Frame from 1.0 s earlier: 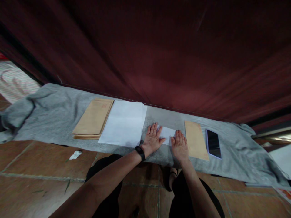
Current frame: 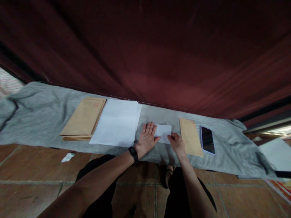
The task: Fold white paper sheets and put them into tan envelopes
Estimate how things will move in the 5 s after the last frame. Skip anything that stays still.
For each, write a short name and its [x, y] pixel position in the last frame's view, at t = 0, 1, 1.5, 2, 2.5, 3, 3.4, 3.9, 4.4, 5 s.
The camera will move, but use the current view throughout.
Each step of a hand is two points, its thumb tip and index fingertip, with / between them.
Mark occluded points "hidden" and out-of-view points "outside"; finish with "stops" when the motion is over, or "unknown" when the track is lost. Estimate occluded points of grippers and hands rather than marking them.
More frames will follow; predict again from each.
left hand: [159, 138]/[156, 126] [160, 129]/[161, 127] [156, 130]/[155, 126] [155, 128]/[155, 119] [161, 144]/[163, 134] [155, 139]/[157, 130] [158, 139]/[154, 128] [158, 140]/[154, 129] [157, 139]/[154, 128] [153, 138]/[152, 128]
right hand: [169, 135]/[169, 138] [153, 142]/[153, 135] [169, 134]/[171, 129] [170, 136]/[174, 130] [166, 134]/[167, 128] [158, 137]/[158, 129] [162, 138]/[164, 130] [163, 138]/[165, 130] [166, 138]/[169, 130] [161, 143]/[164, 134]

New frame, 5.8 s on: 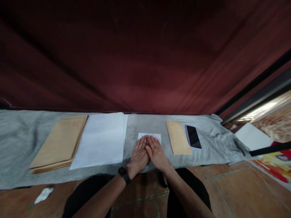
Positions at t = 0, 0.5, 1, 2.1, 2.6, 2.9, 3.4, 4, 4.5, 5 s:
left hand: [148, 151]/[150, 140] [147, 146]/[146, 136] [147, 145]/[142, 135] [150, 149]/[151, 138] [148, 149]/[148, 138] [146, 149]/[146, 139] [141, 149]/[141, 138] [152, 159]/[154, 148] [152, 157]/[153, 148] [147, 148]/[144, 137]
right hand: [148, 148]/[149, 138] [152, 146]/[152, 137] [161, 141]/[162, 136] [152, 142]/[151, 134] [151, 146]/[151, 137] [154, 145]/[155, 136] [156, 146]/[158, 136] [155, 144]/[156, 136] [149, 146]/[148, 137] [152, 145]/[155, 136]

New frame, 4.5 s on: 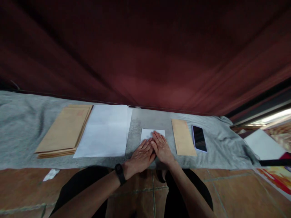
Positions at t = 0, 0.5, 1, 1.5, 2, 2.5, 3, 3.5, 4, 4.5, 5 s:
folded white paper: [152, 136] [153, 138] [153, 138] [152, 137] [161, 129] [154, 137] [152, 137] [153, 137] [153, 137] [158, 130] [152, 139]
left hand: [154, 155]/[157, 145] [150, 144]/[148, 133] [145, 139]/[145, 129] [144, 137]/[143, 125] [148, 133]/[144, 126] [145, 134]/[142, 121] [154, 143]/[156, 133] [151, 144]/[151, 134] [150, 142]/[146, 131] [155, 136]/[156, 130] [143, 135]/[143, 125]
right hand: [153, 143]/[152, 134] [156, 142]/[159, 133] [158, 142]/[162, 132] [149, 149]/[151, 136] [169, 132]/[165, 128] [164, 137]/[164, 136] [163, 140]/[164, 138] [156, 142]/[158, 134] [162, 138]/[161, 139] [153, 145]/[152, 139] [161, 137]/[159, 131]

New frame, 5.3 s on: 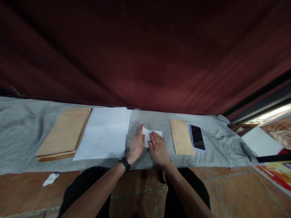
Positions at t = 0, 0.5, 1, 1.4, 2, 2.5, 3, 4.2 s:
folded white paper: [150, 138] [148, 139] [146, 140] [143, 144] [140, 146] [142, 145] [147, 137] [147, 137]
tan envelope: [65, 131] [65, 131] [65, 131] [65, 131] [65, 132] [52, 134] hidden [139, 126]
left hand: [143, 135]/[142, 125] [142, 141]/[146, 130] [151, 146]/[150, 135] [151, 151]/[148, 139] [72, 136]/[49, 134] [54, 144]/[38, 145] unknown
right hand: [151, 143]/[150, 134] [151, 143]/[152, 134] [154, 143]/[152, 134] [152, 144]/[153, 134] [150, 146]/[153, 135] [150, 145]/[153, 134] [152, 137]/[151, 132] [154, 129]/[152, 129]

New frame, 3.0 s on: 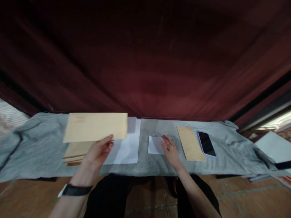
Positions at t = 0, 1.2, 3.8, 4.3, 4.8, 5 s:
tan envelope: hidden [150, 132] [157, 153] [155, 152] [149, 147] [143, 142]
right hand: [162, 143]/[161, 138] [164, 135]/[162, 135] [143, 146]/[140, 138] unknown

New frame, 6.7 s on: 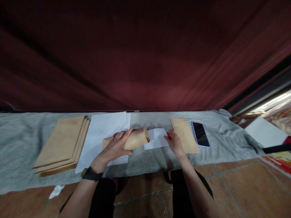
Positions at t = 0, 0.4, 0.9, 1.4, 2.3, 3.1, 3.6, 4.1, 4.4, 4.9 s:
folded white paper: [156, 139] [162, 129] [162, 135] [162, 136] [158, 133] [161, 131] [162, 131] [168, 128] hidden hidden
tan envelope: [127, 140] [127, 140] [127, 140] [129, 139] [137, 139] [139, 136] [139, 137] [147, 128] [146, 125] [146, 129]
left hand: [130, 150]/[132, 128] [131, 150]/[133, 128] [131, 149]/[133, 128] [132, 148]/[135, 127] [140, 148]/[143, 128] [142, 146]/[143, 127] [143, 145]/[144, 128] [139, 133]/[137, 131] [148, 136]/[150, 138] [148, 137]/[146, 132]
right hand: [165, 136]/[167, 137] [171, 131]/[170, 131] [170, 135]/[170, 138] [169, 138]/[169, 140] [154, 138]/[152, 141] [157, 137]/[156, 133] [157, 136]/[156, 136] [163, 131]/[162, 132] [163, 134]/[162, 133] [162, 139]/[161, 137]

